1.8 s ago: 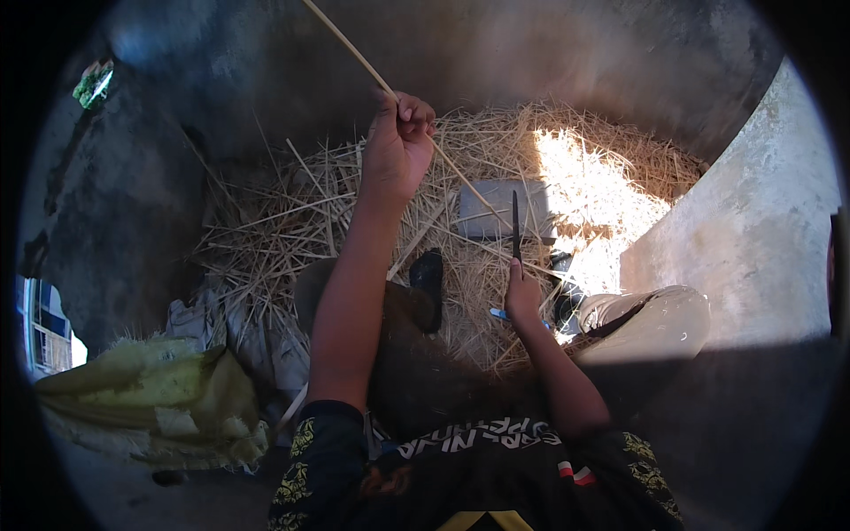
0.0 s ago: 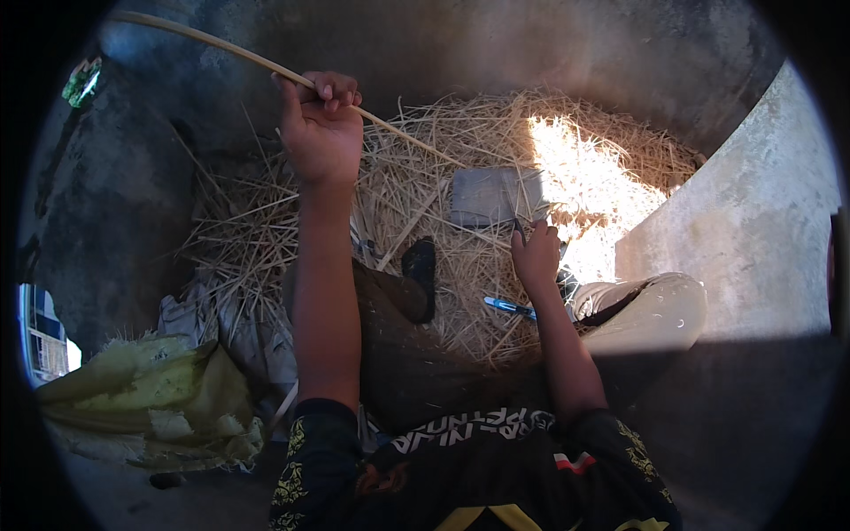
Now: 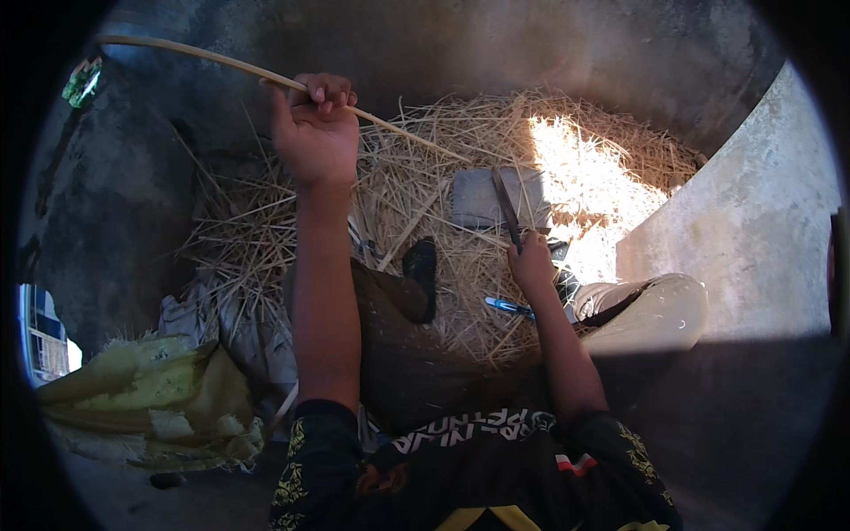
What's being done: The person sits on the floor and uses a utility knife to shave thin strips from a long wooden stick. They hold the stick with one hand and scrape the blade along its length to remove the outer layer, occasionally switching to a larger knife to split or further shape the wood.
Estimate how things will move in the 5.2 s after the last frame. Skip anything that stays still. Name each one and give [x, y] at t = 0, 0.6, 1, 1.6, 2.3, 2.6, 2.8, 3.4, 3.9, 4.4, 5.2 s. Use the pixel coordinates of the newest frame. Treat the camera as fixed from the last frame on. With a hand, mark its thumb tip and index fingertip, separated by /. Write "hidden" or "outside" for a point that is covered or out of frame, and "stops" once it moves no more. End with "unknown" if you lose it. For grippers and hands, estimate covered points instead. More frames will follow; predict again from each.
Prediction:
long thin wooden stick: [303, 88] [311, 116] [464, 134] [494, 172] [420, 109] [416, 105] [425, 110] [475, 90] [486, 129] [510, 141] [504, 218]
large black knife: [510, 218] [461, 250] stops
blue utility knife: [511, 308] [498, 285] [656, 157] [678, 118] [517, 124] [462, 177] [473, 175] [600, 196] [607, 104] [668, 115] [699, 217]
left hand: [260, 87]/[315, 98] [237, 117]/[270, 118] [421, 123]/[460, 117] [379, 312]/[358, 281] [390, 303]/[410, 328] [409, 279]/[421, 316] [420, 290]/[431, 328] [434, 311]/[442, 352] [433, 335]/[432, 373] [409, 351]/[404, 385] [433, 354]/[433, 341]
right hand: [511, 246]/[528, 236] [505, 289]/[511, 282] [559, 120]/[545, 125] [606, 70]/[590, 76] [450, 132]/[464, 131] [430, 157]/[435, 153] [444, 145]/[451, 140] [478, 150]/[488, 158] [520, 116]/[518, 123] [569, 105]/[566, 112] [523, 201]/[533, 190]

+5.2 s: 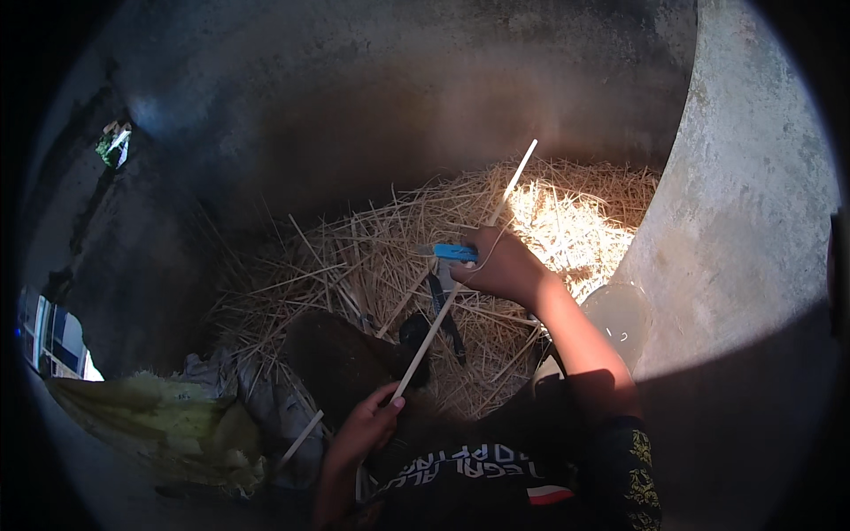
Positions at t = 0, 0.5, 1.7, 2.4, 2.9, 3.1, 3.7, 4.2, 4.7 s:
long thin wooden stick: [458, 285] [378, 294] [344, 301] [264, 302] [384, 235] [421, 229] [410, 211] [487, 229] [492, 214]
blue utility knife: [457, 252] [392, 331] [396, 342] [466, 237] [432, 264] [420, 280] [416, 293] [598, 158] [538, 197]
left hand: [399, 401]/[405, 393] [404, 374]/[412, 372] [375, 354]/[390, 362] [334, 355]/[333, 345] [373, 352]/[374, 337] [393, 349]/[402, 337] [393, 317]/[407, 322] [397, 392]/[409, 388] [436, 364]/[449, 364]
right hand: [458, 269]/[470, 258] [409, 340]/[409, 325] [413, 352]/[411, 336] [466, 252]/[475, 239] [423, 276]/[447, 276] [412, 288]/[437, 283] [410, 305]/[436, 293] [591, 145]/[578, 177] [508, 189]/[500, 193]

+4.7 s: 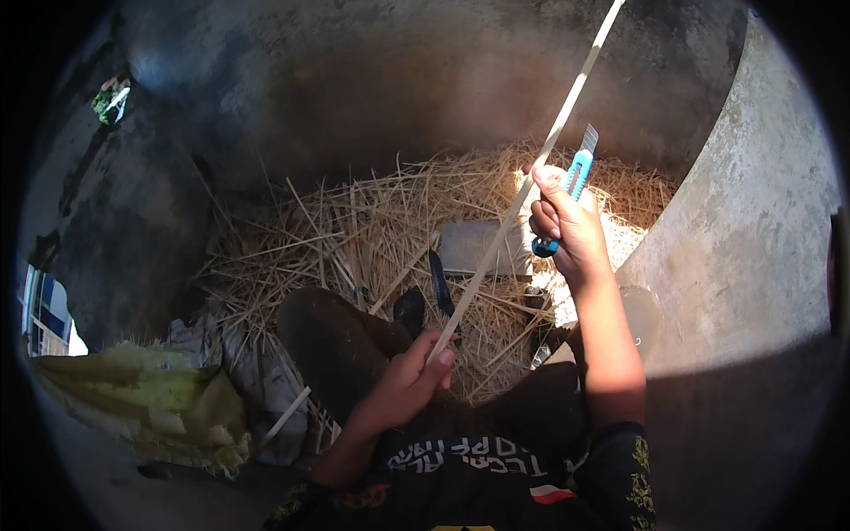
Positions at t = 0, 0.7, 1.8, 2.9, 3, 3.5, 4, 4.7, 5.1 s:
long thin wooden stick: [521, 196] [493, 175] [486, 182] [566, 205] [563, 203] [521, 196] [486, 173] [504, 224] [520, 247]
blue utility knife: [571, 186] [493, 233] [475, 245] [609, 193] [606, 188] [565, 182] [483, 228] [530, 188] [562, 184]
left hand: [444, 349]/[455, 349] [429, 341]/[432, 360] [430, 347]/[426, 358] [446, 364]/[451, 374] [449, 371]/[453, 379] [446, 363]/[446, 374] [432, 369]/[431, 377] [434, 404]/[423, 412] [422, 422]/[413, 427]
right hand: [542, 173]/[531, 176] [479, 243]/[488, 244] [496, 236]/[500, 241] [607, 167]/[569, 179] [596, 160]/[565, 184] [549, 180]/[551, 198] [493, 208]/[507, 231] [544, 206]/[547, 209] [568, 199]/[572, 205]

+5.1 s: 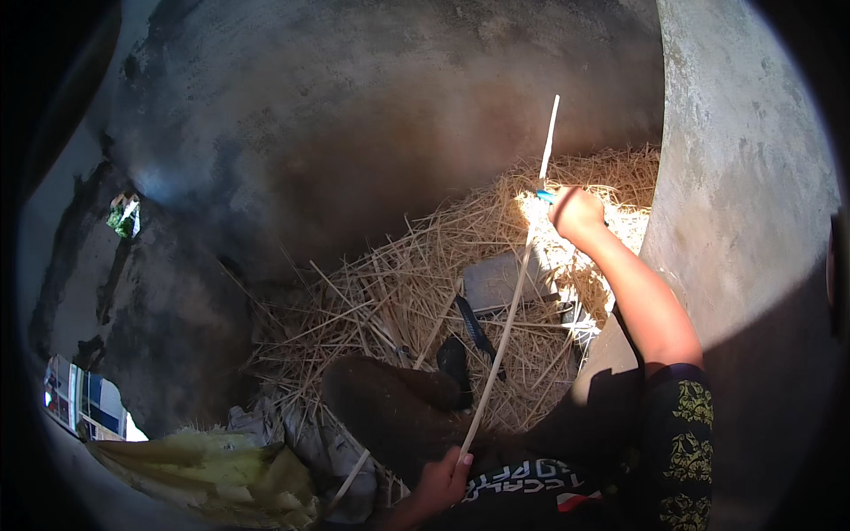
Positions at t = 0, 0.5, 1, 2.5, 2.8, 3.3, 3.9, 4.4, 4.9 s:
long thin wooden stick: [523, 272] [484, 253] [498, 279] [439, 185] [440, 180] [435, 181] [428, 177] [527, 157] [424, 196]
blue utility knife: [549, 198] [516, 189] [538, 189] [485, 294] [492, 291] [485, 285] [485, 277] [529, 191] [494, 268]
left hand: [469, 457]/[463, 463] [420, 456]/[415, 466] [427, 456]/[423, 467] [456, 311]/[470, 322] [464, 318]/[473, 326] [464, 320]/[470, 326] [464, 313]/[472, 321] [516, 339]/[519, 347] [455, 326]/[471, 337]
right hand: [558, 211]/[565, 215] [530, 195]/[538, 196] [550, 197]/[556, 200] [483, 293]/[496, 288] [488, 276]/[495, 277] [483, 266]/[494, 269] [488, 256]/[489, 249] [521, 201]/[531, 208] [474, 275]/[494, 272]

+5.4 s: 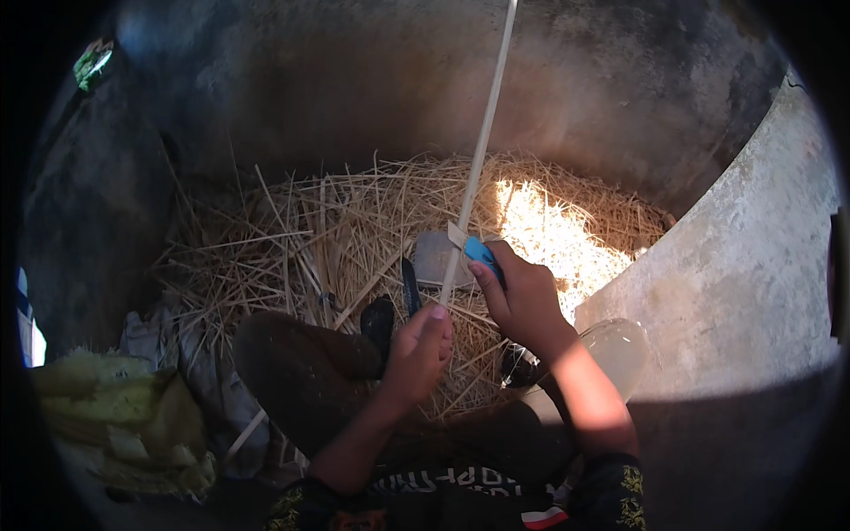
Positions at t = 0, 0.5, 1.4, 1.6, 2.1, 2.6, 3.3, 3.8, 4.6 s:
long thin wooden stick: [478, 159] [495, 137] [435, 173] [434, 167] [452, 159] [426, 146] [441, 130] [446, 149] [418, 147]
blue utility knife: [481, 255] [501, 193] [450, 285] [442, 294] [634, 172] [441, 282] [448, 282] [459, 267] [441, 283]
left hand: [438, 308]/[446, 335] [440, 307]/[443, 340] [429, 313]/[437, 327] [428, 316]/[435, 327] [424, 313]/[431, 327] [420, 309]/[430, 321] [419, 312]/[430, 329] [441, 322]/[446, 334] [423, 314]/[431, 326]
right hand: [476, 269]/[486, 254] [498, 206]/[511, 191] [449, 296]/[469, 282] [443, 305]/[463, 282] [620, 166]/[608, 189] [446, 297]/[461, 278] [450, 295]/[468, 272] [463, 279]/[476, 264] [445, 296]/[462, 276]

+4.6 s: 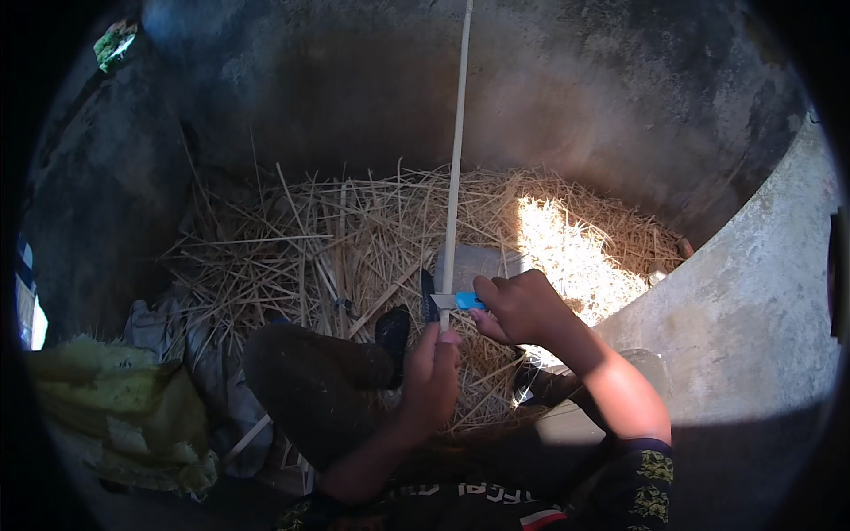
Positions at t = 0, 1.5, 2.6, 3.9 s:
long thin wooden stick: [456, 162] [457, 169] [514, 168] [604, 182]
blue utility knife: [469, 301] [534, 201] [561, 196] [623, 204]
left hand: [450, 332]/[457, 345] [447, 338]/[455, 347] [446, 327]/[437, 332] [471, 333]/[460, 343]
right hand: [472, 315]/[490, 295] [533, 220]/[550, 228] [557, 210]/[571, 223] [622, 211]/[624, 220]

